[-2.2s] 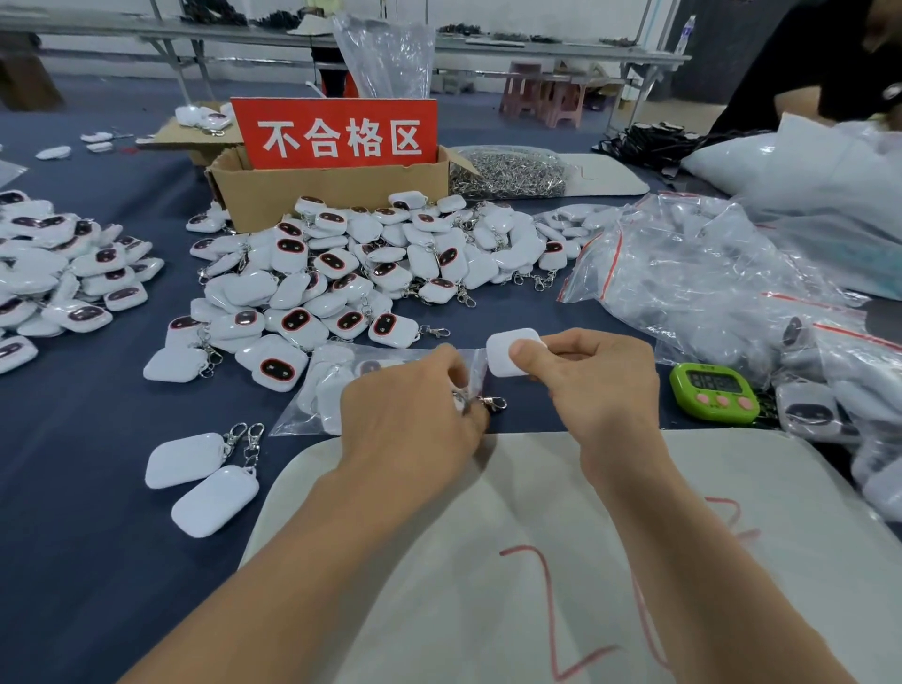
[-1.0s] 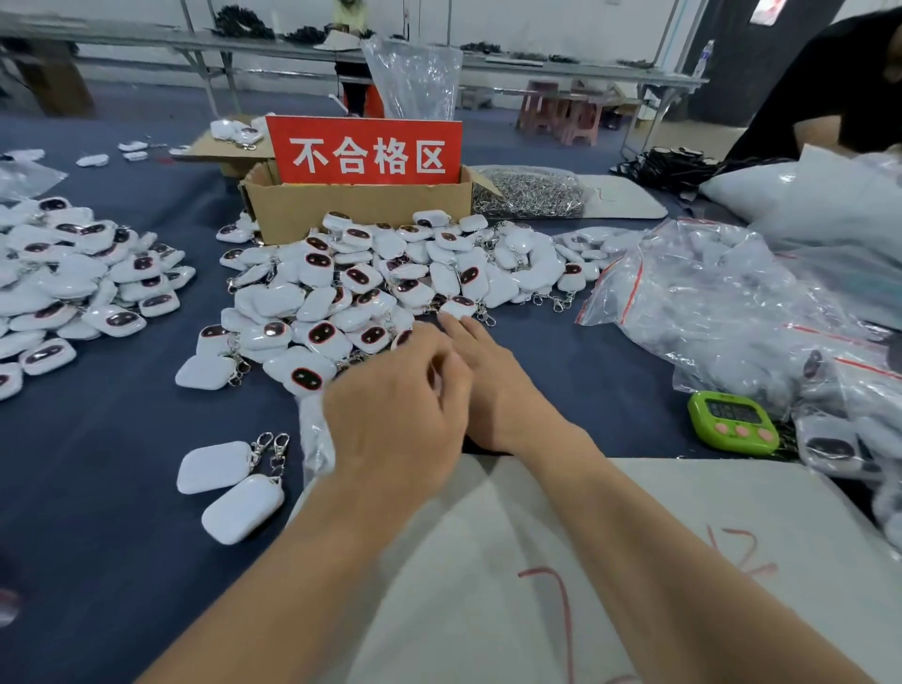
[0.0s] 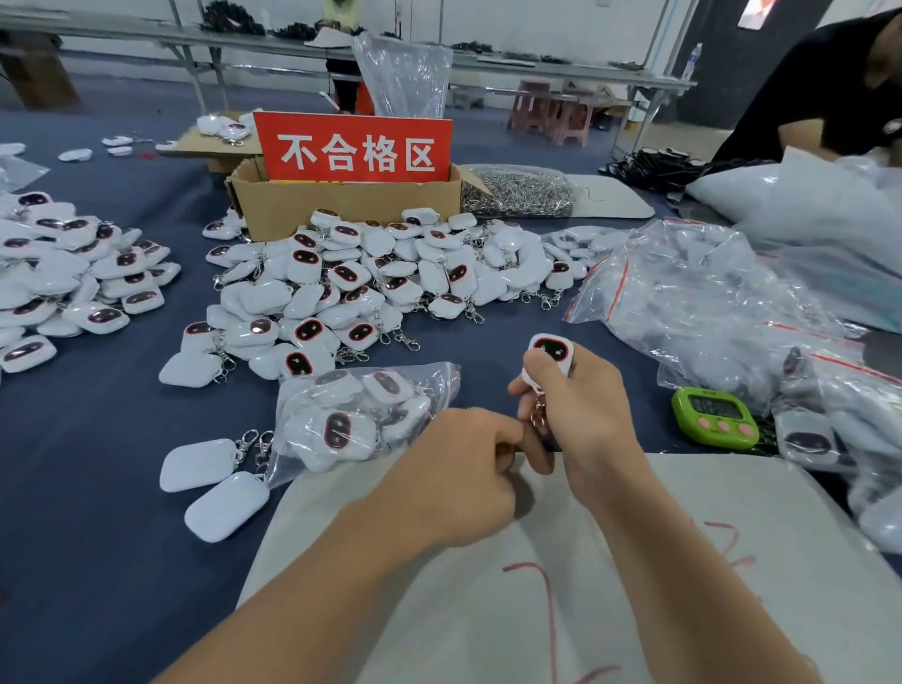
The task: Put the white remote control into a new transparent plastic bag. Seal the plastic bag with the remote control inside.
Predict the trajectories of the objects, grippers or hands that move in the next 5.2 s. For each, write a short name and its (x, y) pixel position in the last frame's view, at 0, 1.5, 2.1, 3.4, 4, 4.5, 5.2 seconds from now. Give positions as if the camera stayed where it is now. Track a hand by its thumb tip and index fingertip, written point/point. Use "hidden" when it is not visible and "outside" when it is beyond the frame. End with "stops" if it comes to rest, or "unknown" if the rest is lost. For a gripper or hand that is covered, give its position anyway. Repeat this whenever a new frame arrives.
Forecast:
clear zip bag filled with white remotes: (359, 416) (359, 416) (359, 416) (359, 416) (356, 413) (411, 421) (498, 410)
white keychain remote: (547, 360) (499, 370) (508, 376) (488, 363) (447, 370) hidden hidden
left hand: (496, 482)/(546, 467) (475, 386)/(484, 348) (481, 382)/(485, 368) (477, 347)/(451, 392) (423, 347)/(422, 364) (300, 305)/(327, 319) (551, 485)/(546, 382)
right hand: (533, 363)/(525, 382) (479, 390)/(459, 381) (510, 386)/(491, 364) (502, 361)/(506, 384) (459, 388)/(453, 391) (514, 394)/(482, 350) (551, 367)/(540, 355)

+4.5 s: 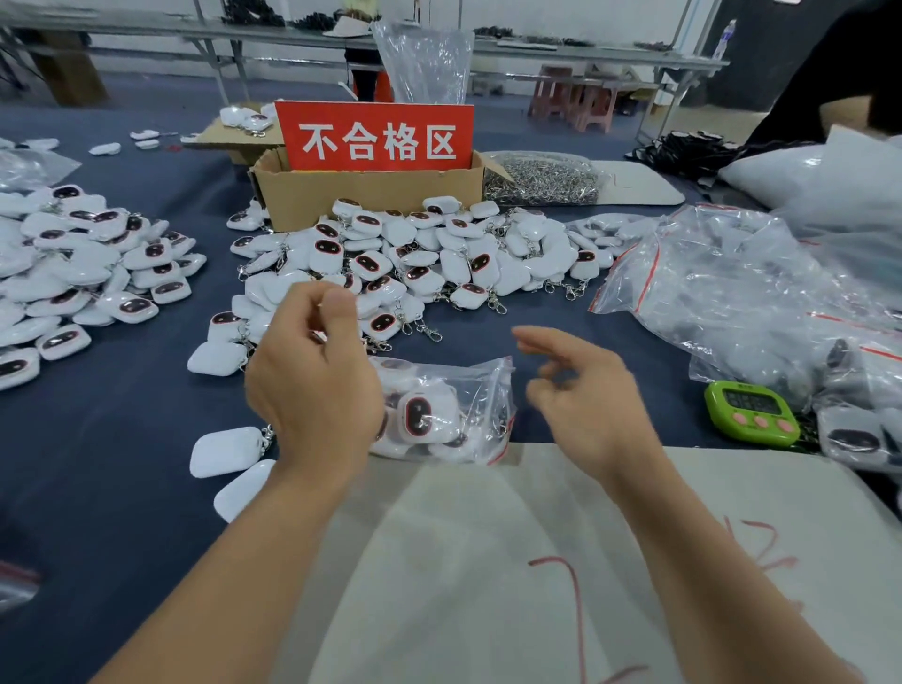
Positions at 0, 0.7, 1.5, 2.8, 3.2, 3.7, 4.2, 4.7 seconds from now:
clear zip bag filled with white remotes: (434, 412) (522, 401) (519, 349) (521, 373) (523, 375) (522, 376) (525, 378) (525, 384)
left hand: (324, 293)/(351, 308) (578, 479)/(574, 373) (478, 273)/(493, 271) (527, 319)/(523, 313) (524, 321)/(526, 320) (527, 326)/(525, 322) (532, 330)/(527, 327) (520, 331)/(524, 330)
right hand: (539, 386)/(506, 340) (578, 358)/(567, 346) (594, 276)/(596, 310) (562, 324)/(547, 322) (548, 327)/(531, 329) (555, 320)/(532, 342) (551, 330)/(533, 328) (544, 337)/(532, 334)

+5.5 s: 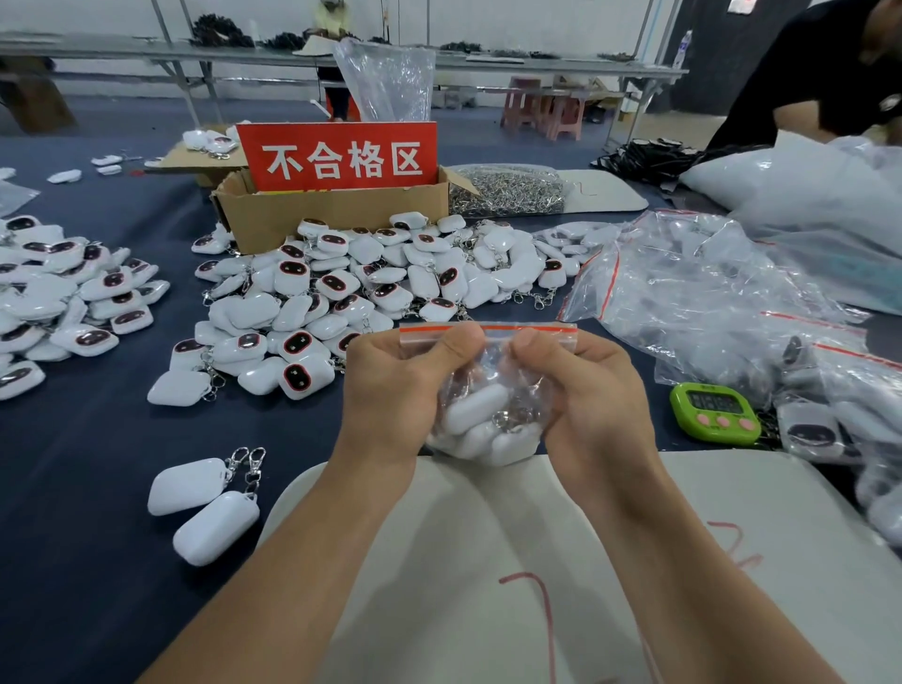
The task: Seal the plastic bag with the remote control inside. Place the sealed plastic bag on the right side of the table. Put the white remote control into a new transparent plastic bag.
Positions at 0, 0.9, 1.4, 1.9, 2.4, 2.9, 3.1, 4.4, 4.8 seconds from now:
clear zip bag filled with white remotes: (488, 395) (486, 383) (486, 384) (500, 355) (533, 355) (542, 347) (600, 417) (864, 379) (864, 379)
new clear zip bag: hidden hidden hidden hidden hidden hidden hidden (624, 285) (509, 296)
left hand: (475, 328)/(479, 345) (443, 303)/(459, 326) (418, 305)/(446, 332) (502, 390)/(498, 355) (491, 367)/(465, 305) (532, 350)/(511, 367) (594, 358)/(538, 425) (507, 385)/(538, 359) (484, 313)/(491, 327)
right hand: (504, 346)/(497, 350) (555, 314)/(524, 336) (531, 323)/(519, 349) (495, 362)/(491, 357) (507, 360)/(492, 356) (520, 377)/(497, 343) (595, 426)/(562, 406) (615, 325)/(615, 306) (488, 348)/(485, 342)

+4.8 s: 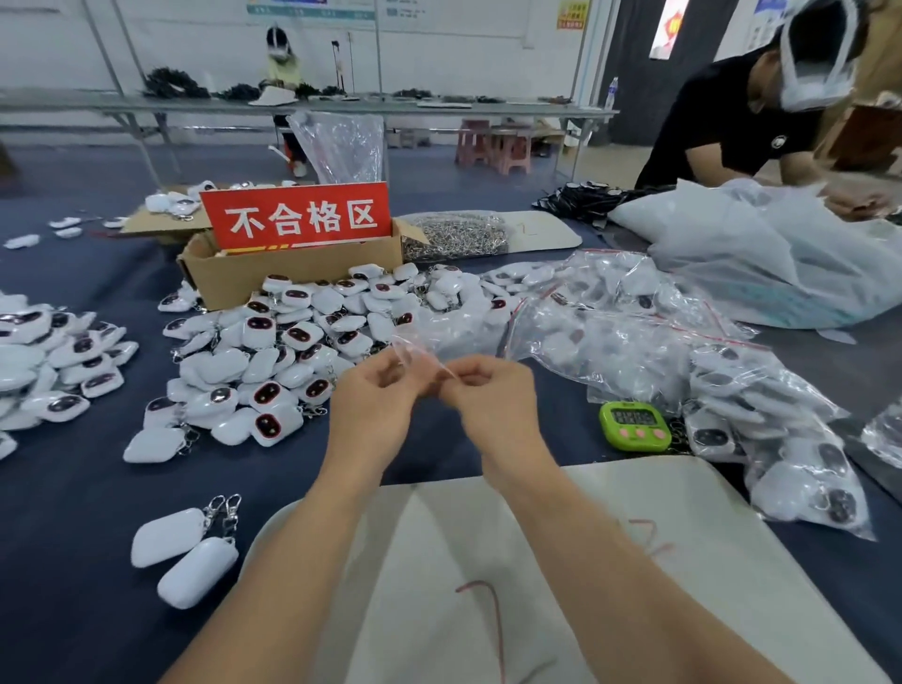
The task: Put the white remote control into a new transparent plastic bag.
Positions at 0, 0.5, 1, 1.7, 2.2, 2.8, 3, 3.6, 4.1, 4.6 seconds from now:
new clear zip bag: (448, 343) (417, 401) (419, 413) (382, 404) (384, 400) (362, 394) stops
white keychain remote: hidden hidden hidden hidden (446, 397) (459, 386) (485, 388) (477, 402) (477, 405) (475, 410)
left hand: (430, 358)/(438, 369) (391, 440)/(405, 350) (420, 427)/(407, 344) (399, 437)/(368, 398) (403, 435)/(354, 368) (440, 430)/(444, 433) (475, 398)/(479, 393) (472, 412)/(488, 380) (468, 421)/(491, 382) (469, 406)/(483, 382)
right hand: (438, 386)/(435, 381) (450, 401)/(429, 400) (407, 419)/(394, 422) (409, 396)/(395, 368) (466, 396)/(438, 379) (461, 396)/(466, 381) (485, 396)/(493, 390) (487, 404)/(474, 390) (487, 411)/(482, 398) (491, 422)/(479, 401)

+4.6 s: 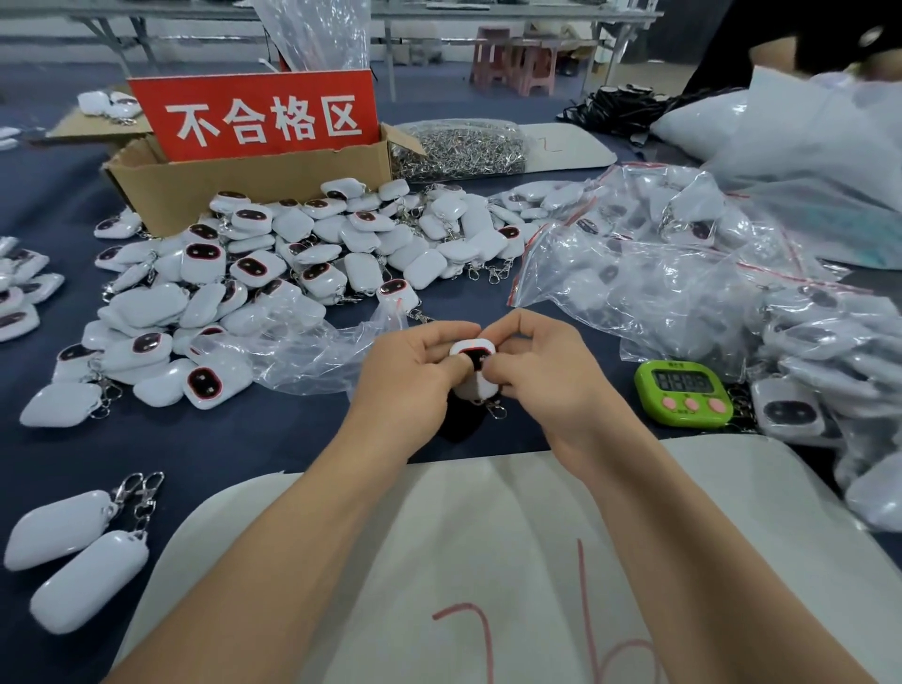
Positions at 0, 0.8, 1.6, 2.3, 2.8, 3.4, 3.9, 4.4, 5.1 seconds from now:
new clear zip bag: (313, 353) (313, 353) (313, 353) (313, 353) (313, 353) (313, 353) (266, 353) (422, 305) (444, 316)
white keychain remote: (474, 368) (480, 334) (488, 329) (492, 314) (481, 315) (473, 327) (481, 323) (443, 307) (453, 313)
left hand: (467, 362)/(485, 332) (485, 342)/(498, 310) (468, 352)/(485, 277) (494, 341)/(475, 288) (473, 343)/(481, 287) (469, 335)/(467, 307) (403, 327)/(385, 290) (394, 280)/(418, 257) (407, 280)/(431, 256)
right hand: (494, 383)/(479, 356) (489, 354)/(484, 328) (487, 328)/(490, 314) (497, 333)/(497, 304) (495, 339)/(492, 287) (484, 342)/(480, 296) (484, 339)/(489, 308) (453, 332)/(448, 303) (479, 327)/(458, 282)

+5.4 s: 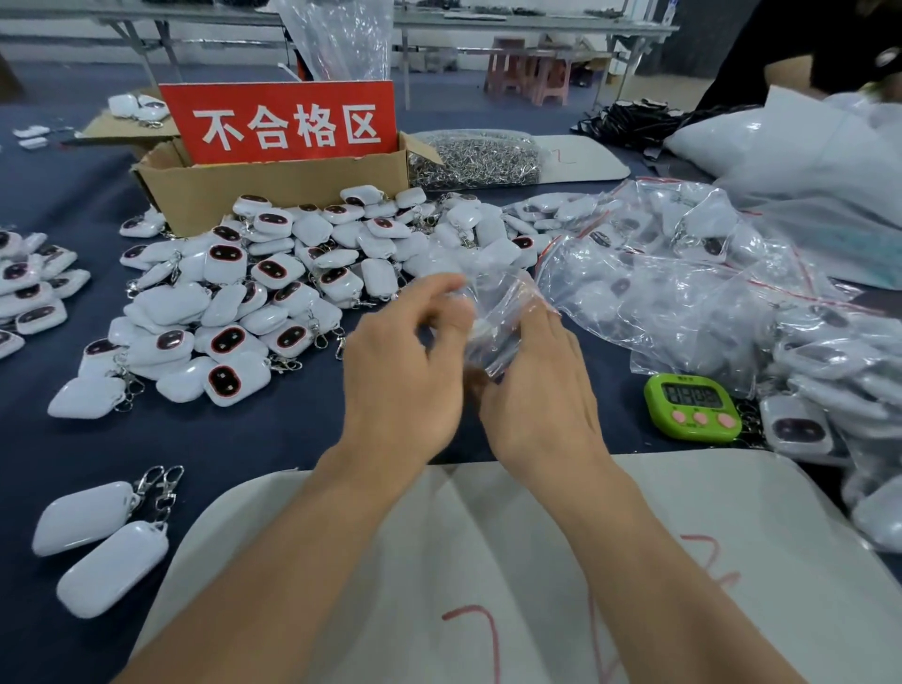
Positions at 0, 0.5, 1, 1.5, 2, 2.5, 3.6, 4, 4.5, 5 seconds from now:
white keychain remote: hidden hidden hidden (450, 339) (457, 352) (454, 360) (451, 363) (454, 344) (447, 352) (458, 337)
left hand: (458, 295)/(467, 274) (335, 344)/(348, 311) (332, 330)/(299, 277) (435, 353)/(463, 316) (445, 336)/(455, 319) (445, 355)/(457, 333) (447, 361)/(452, 339) (460, 341)/(451, 327) (444, 348)/(450, 316) (448, 319)/(439, 299)
right hand: (469, 351)/(504, 294) (414, 384)/(427, 410) (420, 412)/(421, 431) (465, 323)/(439, 352) (463, 356)/(441, 362) (458, 349)/(438, 369) (447, 386)/(433, 378) (445, 367)/(460, 330) (474, 373)/(446, 325) (444, 364)/(450, 300)

